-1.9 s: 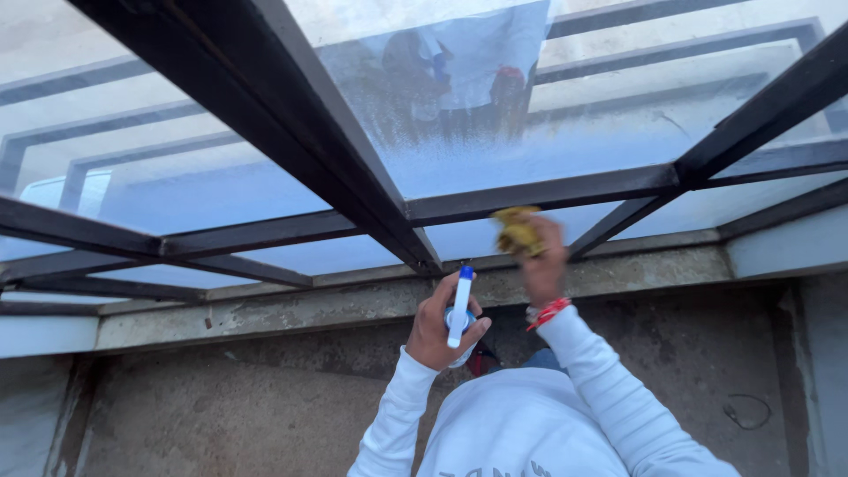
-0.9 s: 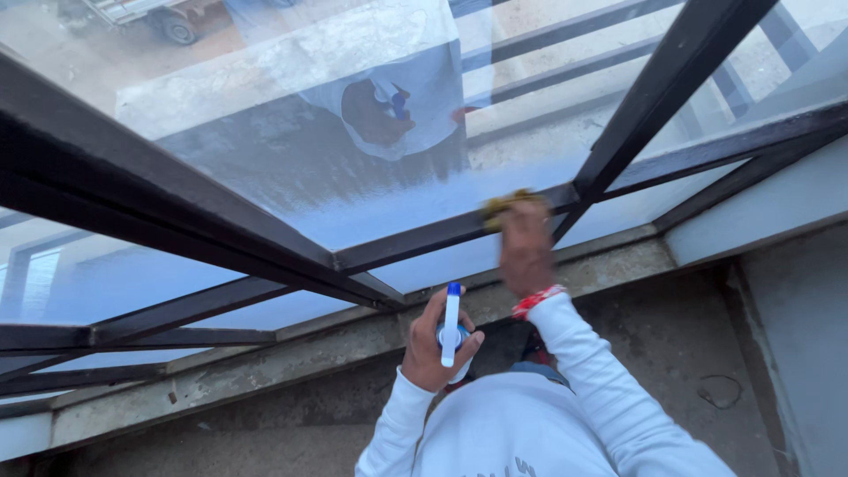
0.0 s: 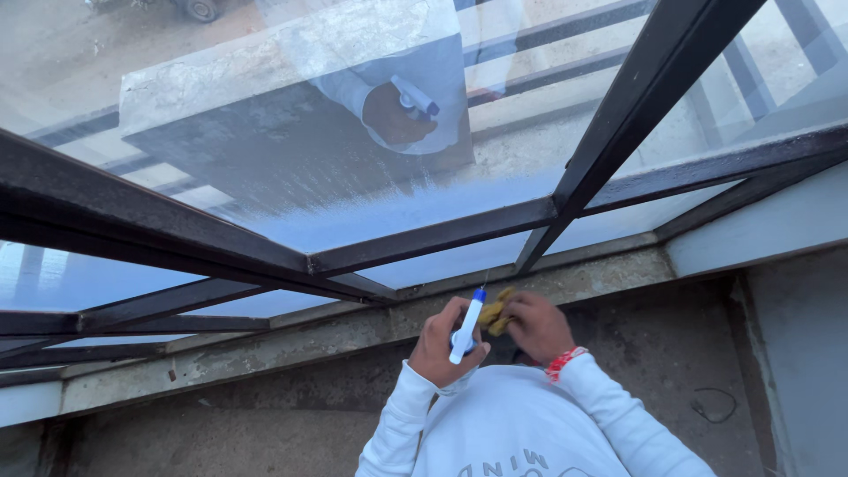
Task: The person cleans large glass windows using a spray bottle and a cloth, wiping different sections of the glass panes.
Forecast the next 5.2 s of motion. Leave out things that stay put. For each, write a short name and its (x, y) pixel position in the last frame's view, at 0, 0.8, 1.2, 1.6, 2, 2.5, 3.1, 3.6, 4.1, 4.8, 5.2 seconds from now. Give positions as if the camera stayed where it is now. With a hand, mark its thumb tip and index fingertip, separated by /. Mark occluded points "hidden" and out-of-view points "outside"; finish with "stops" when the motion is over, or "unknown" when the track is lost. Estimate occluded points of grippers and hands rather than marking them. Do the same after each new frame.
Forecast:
spray bottle with white and blue nozzle: (464, 339) (445, 339) (432, 322) (379, 316) (344, 322) (311, 339) (308, 346) (317, 369) (319, 363) (311, 349) (285, 342)
yellow cloth: (498, 313) (463, 227) (503, 173) (506, 164) (492, 187) (391, 233) (368, 244) (372, 247) (477, 213) (414, 229) (311, 245)
left hand: (487, 347)/(478, 311) (472, 338)/(448, 297) (458, 322)/(435, 282) (403, 317)/(384, 278) (370, 324)/(350, 284) (337, 337)/(320, 296) (333, 347)/(315, 307) (341, 364)/(315, 325) (342, 360)/(315, 318) (335, 348)/(313, 307) (307, 346)/(291, 303)
right hand: (507, 320)/(503, 307) (470, 253)/(472, 234) (462, 214)/(489, 178) (462, 197)/(492, 169) (454, 215)/(474, 198) (399, 265)/(397, 242) (377, 277)/(372, 258) (378, 268)/(372, 258) (474, 224)/(485, 220) (414, 246)/(418, 233) (326, 273)/(315, 253)

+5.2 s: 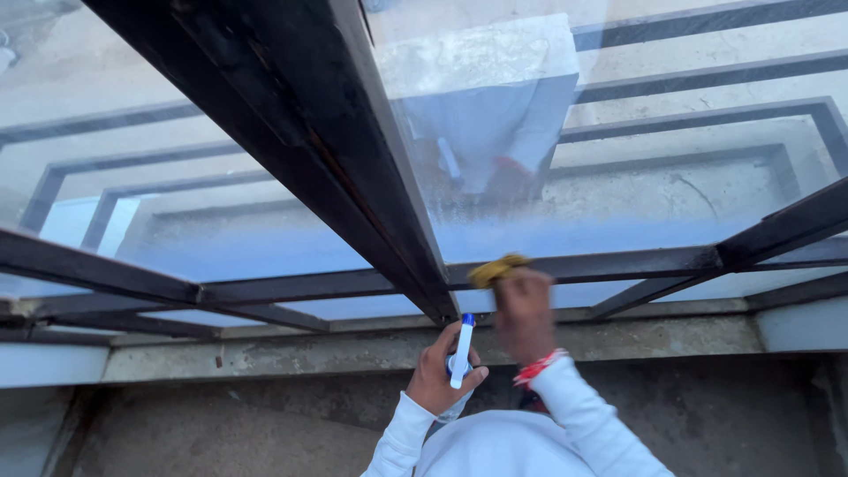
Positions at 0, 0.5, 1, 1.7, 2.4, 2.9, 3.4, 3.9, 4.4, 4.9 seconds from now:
spray bottle with white and blue nozzle: (460, 364) (453, 354) (441, 353) (396, 366) (363, 371) (375, 377) (394, 377) (384, 402) (417, 387) (399, 394)
yellow cloth: (498, 270) (599, 280) (594, 268) (547, 287) (512, 289) (472, 330) (469, 322) (440, 262) (569, 314) (477, 310)
left hand: (484, 374)/(467, 325) (471, 367)/(466, 324) (465, 365)/(456, 324) (421, 369)/(408, 329) (385, 382)/(380, 335) (391, 385)/(389, 346) (413, 385)/(403, 345) (407, 405)/(388, 365) (436, 392)/(428, 356) (419, 405)/(413, 363)
right hand: (507, 302)/(504, 280) (593, 306)/(599, 289) (576, 285)/(586, 275) (531, 298)/(545, 294) (497, 295)/(517, 291) (465, 338)/(476, 329) (472, 326)/(470, 314) (453, 263)/(445, 251) (569, 331)/(578, 300) (486, 310)/(481, 299)

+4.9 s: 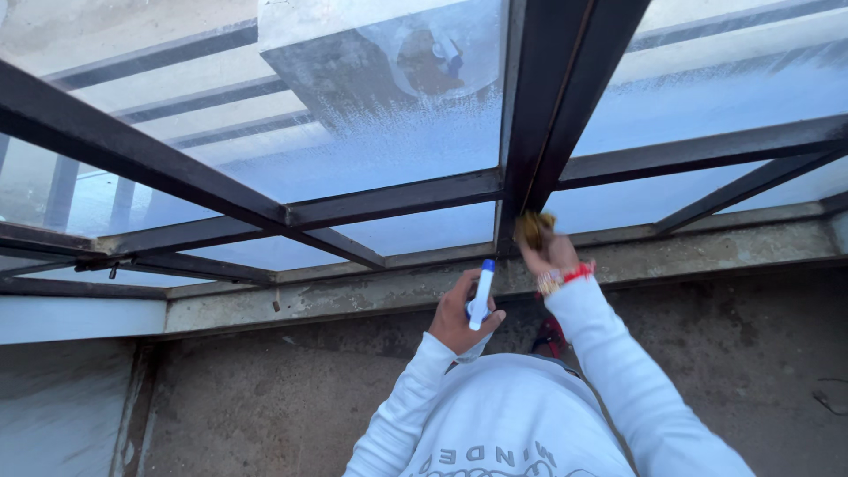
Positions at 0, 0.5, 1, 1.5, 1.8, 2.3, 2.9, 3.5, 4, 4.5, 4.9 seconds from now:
spray bottle with white and blue nozzle: (478, 307) (451, 306) (458, 316) (465, 297) (451, 314) (433, 318) (421, 322) (429, 318) (386, 329) (384, 315) (390, 293)
yellow cloth: (534, 228) (648, 11) (509, 253) (506, 306) (491, 218) outside (474, 219) (506, 223) (487, 182) (461, 181) (421, 188)
left hand: (500, 315)/(487, 276) (474, 315)/(457, 275) (482, 323)/(464, 282) (491, 299)/(471, 261) (479, 313)/(457, 269) (461, 320)/(438, 278) (448, 321)/(426, 279) (450, 328)/(443, 296) (412, 332)/(395, 291) (409, 314)/(392, 276) (415, 293)/(395, 254)
right hand: (545, 225)/(537, 217) (678, 35)/outside (508, 253)/(512, 244) (509, 289)/(501, 287) (508, 211)/(502, 204) (564, 47)/(580, 12) (471, 234)/(471, 218) (497, 240)/(507, 232) (453, 208)/(469, 171) (437, 219)/(459, 177) (418, 233)/(421, 189)

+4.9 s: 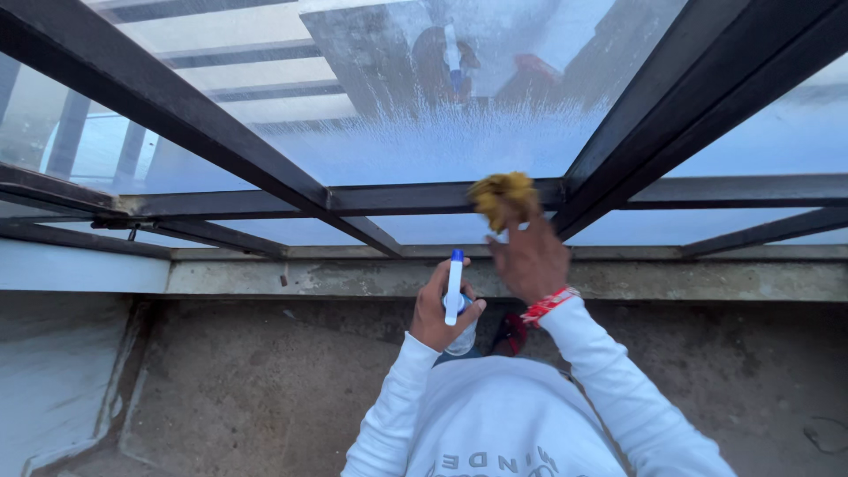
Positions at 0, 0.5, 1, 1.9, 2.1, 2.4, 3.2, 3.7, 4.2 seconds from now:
spray bottle with white and blue nozzle: (454, 302) (439, 291) (399, 274) (370, 271) (379, 280) (371, 284) (330, 292) (318, 294) (318, 293)
yellow cloth: (502, 197) (571, 183) (509, 190) (534, 203) (444, 200) (510, 191) (482, 184) (383, 183) (365, 179)
left hand: (481, 306)/(465, 262) (466, 297)/(454, 253) (421, 284)/(419, 241) (397, 278)/(391, 236) (402, 288)/(399, 243) (396, 292)/(393, 249) (360, 294)/(348, 251) (348, 292)/(332, 251) (348, 293)/(332, 251)
right hand: (489, 244)/(502, 199) (566, 182)/(574, 173) (514, 207)/(532, 185) (526, 221)/(535, 206) (458, 221)/(458, 209) (506, 213)/(513, 190) (465, 190)/(479, 193) (380, 200)/(383, 174) (374, 196)/(365, 168)

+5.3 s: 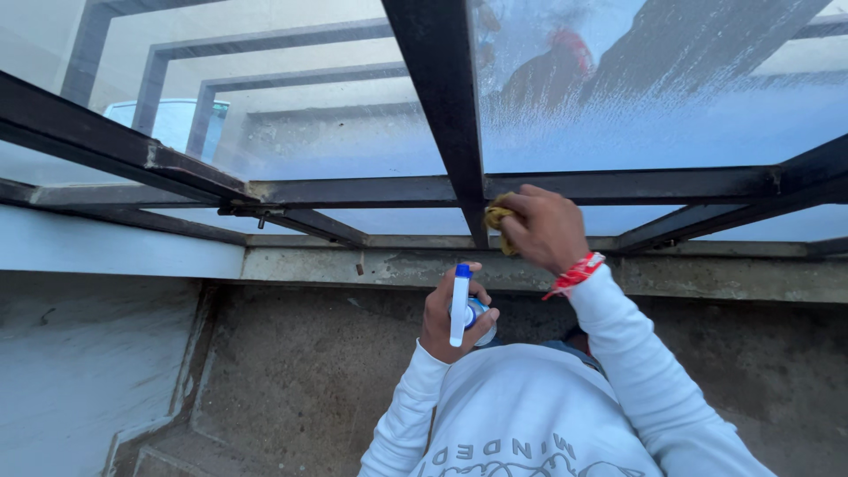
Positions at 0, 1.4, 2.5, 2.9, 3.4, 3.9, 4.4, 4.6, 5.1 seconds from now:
spray bottle with white and blue nozzle: (464, 313) (539, 302) (445, 299) (428, 299) (453, 304) (431, 311) (398, 289) (371, 268) (364, 255)
yellow cloth: (502, 223) (723, 283) (720, 208) (502, 215) (684, 245) (454, 221) (616, 219) (547, 206) (607, 218)
left hand: (495, 311)/(477, 265) (557, 316)/(559, 283) (468, 306)/(461, 267) (453, 306)/(447, 267) (472, 310)/(468, 272) (457, 307)/(440, 271) (422, 291)/(413, 252) (394, 279)/(391, 239) (387, 268)/(392, 226)
right hand: (507, 210)/(501, 188) (716, 278)/(739, 276) (707, 213)/(737, 209) (506, 236)/(513, 221) (674, 243)/(698, 243) (455, 228)/(467, 211) (609, 216)/(625, 214) (533, 209)/(554, 209) (600, 220)/(612, 209)

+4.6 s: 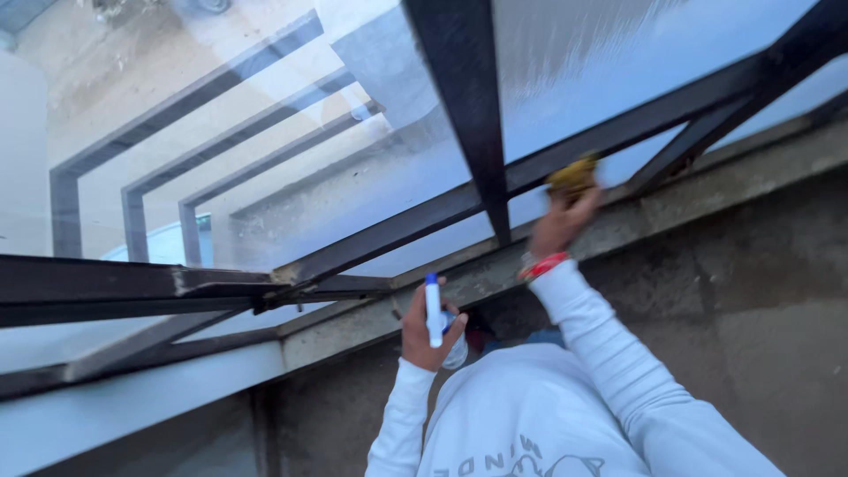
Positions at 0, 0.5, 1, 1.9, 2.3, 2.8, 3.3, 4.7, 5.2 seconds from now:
spray bottle with white and blue nozzle: (437, 321) (425, 312) (493, 274) (555, 234) (546, 236) (507, 248) (494, 271) (457, 279) (443, 297)
yellow cloth: (572, 179) (638, 163) (552, 194) (813, 62) (674, 124) (520, 195) (550, 186) (519, 163) (528, 182)
left hand: (464, 320)/(442, 282) (453, 313)/(438, 270) (518, 278)/(505, 233) (584, 237)/(569, 193) (576, 234)/(557, 189) (535, 245)/(514, 206) (516, 263)/(498, 232) (484, 271)/(457, 233) (468, 293)/(446, 252)
right hand: (560, 188)/(580, 179) (632, 168)/(640, 152) (565, 199)/(570, 182) (798, 68)/(799, 81) (678, 133)/(683, 127) (536, 201)/(536, 185) (556, 191)/(558, 178) (512, 179)/(515, 163) (524, 198)/(526, 186)

